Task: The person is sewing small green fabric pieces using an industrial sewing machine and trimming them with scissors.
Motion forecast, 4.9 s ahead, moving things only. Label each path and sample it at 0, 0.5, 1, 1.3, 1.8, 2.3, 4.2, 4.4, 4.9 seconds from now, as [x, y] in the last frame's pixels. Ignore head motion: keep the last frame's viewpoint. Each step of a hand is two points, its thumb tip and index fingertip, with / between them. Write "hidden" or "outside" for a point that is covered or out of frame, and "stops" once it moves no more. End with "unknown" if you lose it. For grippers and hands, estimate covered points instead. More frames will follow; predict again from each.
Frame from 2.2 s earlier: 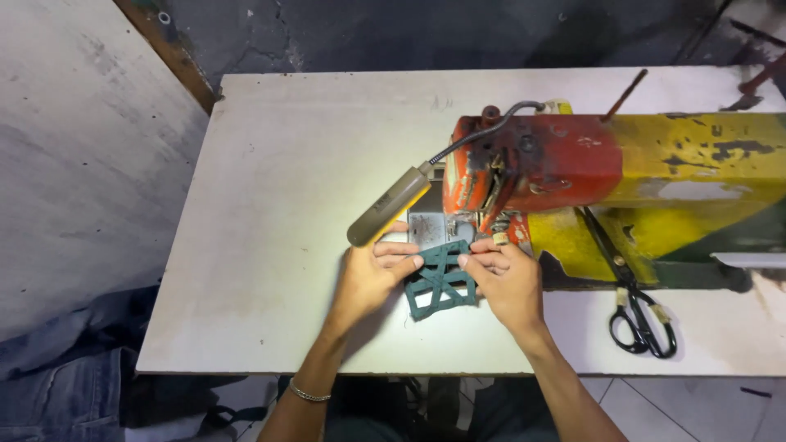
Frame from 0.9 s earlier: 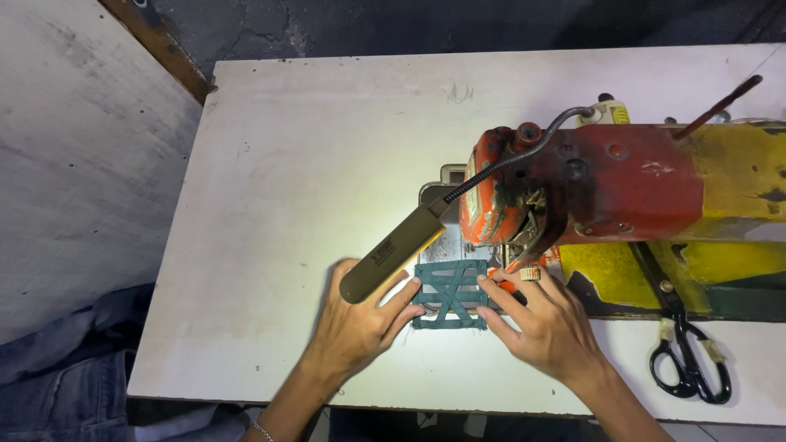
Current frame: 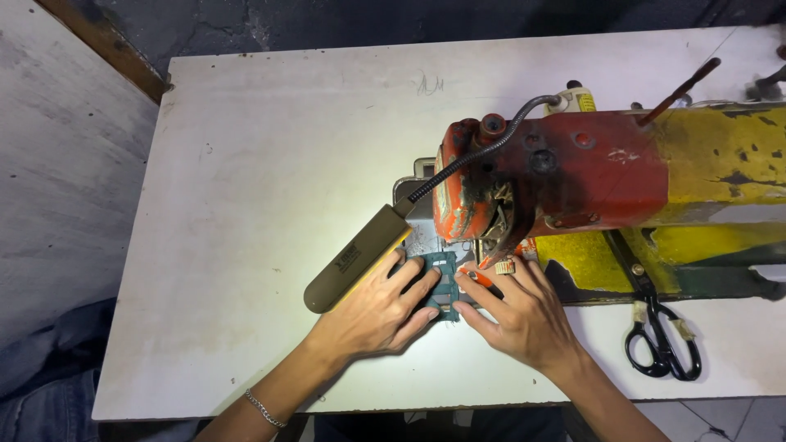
green lattice fabric piece: [432, 287] [420, 289] [420, 287] [432, 284] [435, 265] [435, 260] [428, 250] [430, 307] [403, 374]
black tailor scissors: [646, 291] [646, 291] [646, 291] [646, 291] [646, 291] [646, 291] [646, 291] [646, 291] [632, 310]
left hand: [436, 310]/[438, 273] [388, 280]/[382, 270] [390, 277]/[395, 271] [434, 294]/[437, 272] [429, 264]/[427, 248] [428, 264]/[425, 245] [463, 339]/[462, 266] [472, 402]/[458, 312] [397, 354]/[395, 322]
right hand: [455, 301]/[458, 275] [456, 303]/[450, 271] [455, 304]/[452, 271] [454, 302]/[450, 267] [454, 288]/[452, 248] [642, 273]/[647, 260] unknown

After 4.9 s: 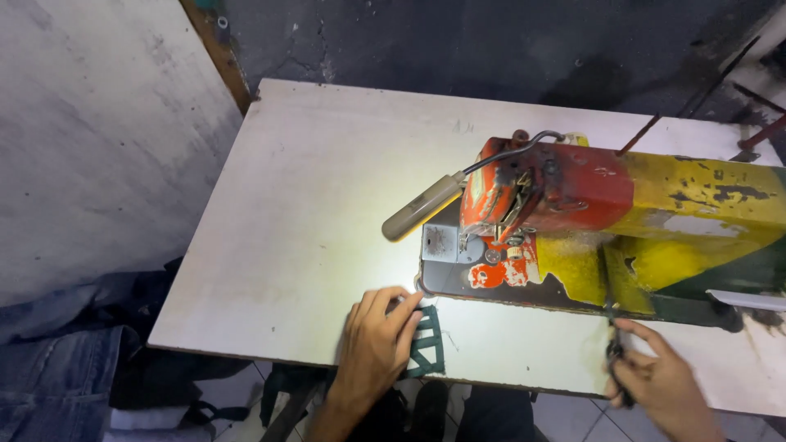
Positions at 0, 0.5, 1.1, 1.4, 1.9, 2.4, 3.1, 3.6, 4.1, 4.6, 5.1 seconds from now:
green lattice fabric piece: [421, 340] [416, 343] [416, 341] [421, 343] [418, 320] [414, 322] [413, 324] [409, 324] [409, 324] [412, 320] [429, 303]
black tailor scissors: [613, 327] [482, 373] [470, 376] [542, 356] [475, 365] [472, 364] [460, 355] [464, 354] [444, 357] [458, 353] [464, 347]
left hand: [419, 322]/[420, 295] [436, 342]/[404, 280] [435, 338]/[388, 284] [427, 354]/[430, 311] [408, 324]/[417, 284] [405, 298]/[400, 299] [391, 289]/[393, 295] [367, 317]/[366, 320] [349, 309]/[351, 316] [389, 342]/[377, 338] [360, 332]/[342, 302]
right hand: [607, 365]/[617, 327] [492, 431]/[491, 386] [522, 394]/[481, 390] [537, 419]/[551, 376] [484, 430]/[484, 381] [481, 427]/[481, 380] [470, 418]/[470, 368] [477, 416]/[474, 366] [464, 417]/[459, 370] [471, 414]/[467, 368] [467, 405]/[472, 363]

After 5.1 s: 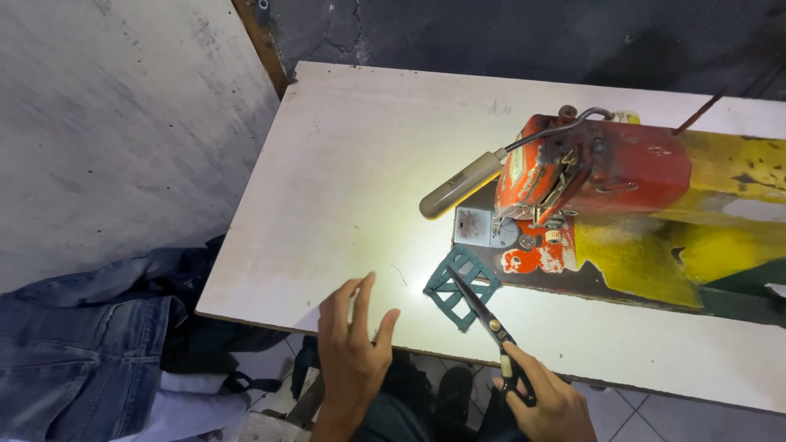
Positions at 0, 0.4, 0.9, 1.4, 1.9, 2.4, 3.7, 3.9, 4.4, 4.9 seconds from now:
green lattice fabric piece: [462, 286] [447, 304] [457, 290] [472, 288] [470, 267] [469, 270] [466, 272] [467, 270] [477, 229] [486, 215]
black tailor scissors: [497, 330] [612, 333] [642, 264] [651, 274] stops
left hand: [394, 310]/[377, 280] [474, 390]/[440, 306] [444, 273]/[466, 265] [461, 302]/[457, 270] [468, 288]/[473, 258] [477, 280]/[473, 259] [449, 290]/[476, 282] [452, 291]/[478, 281] [466, 248]/[480, 242] [470, 221]/[489, 223]
right hand: [498, 388]/[505, 347] [600, 388]/[623, 352] [656, 313]/[644, 281] [506, 240]/[503, 242] [487, 312]/[486, 294] [485, 318]/[482, 299] [482, 320]/[486, 303] [483, 319]/[485, 301] [485, 287]/[496, 259] [494, 274]/[501, 245]

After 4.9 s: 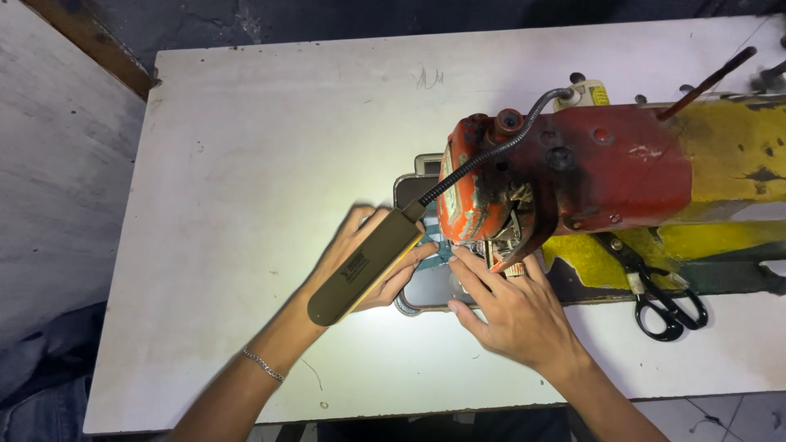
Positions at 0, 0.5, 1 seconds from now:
right hand: [452, 302]/[456, 262] [462, 296]/[460, 262] [723, 284]/[782, 258]

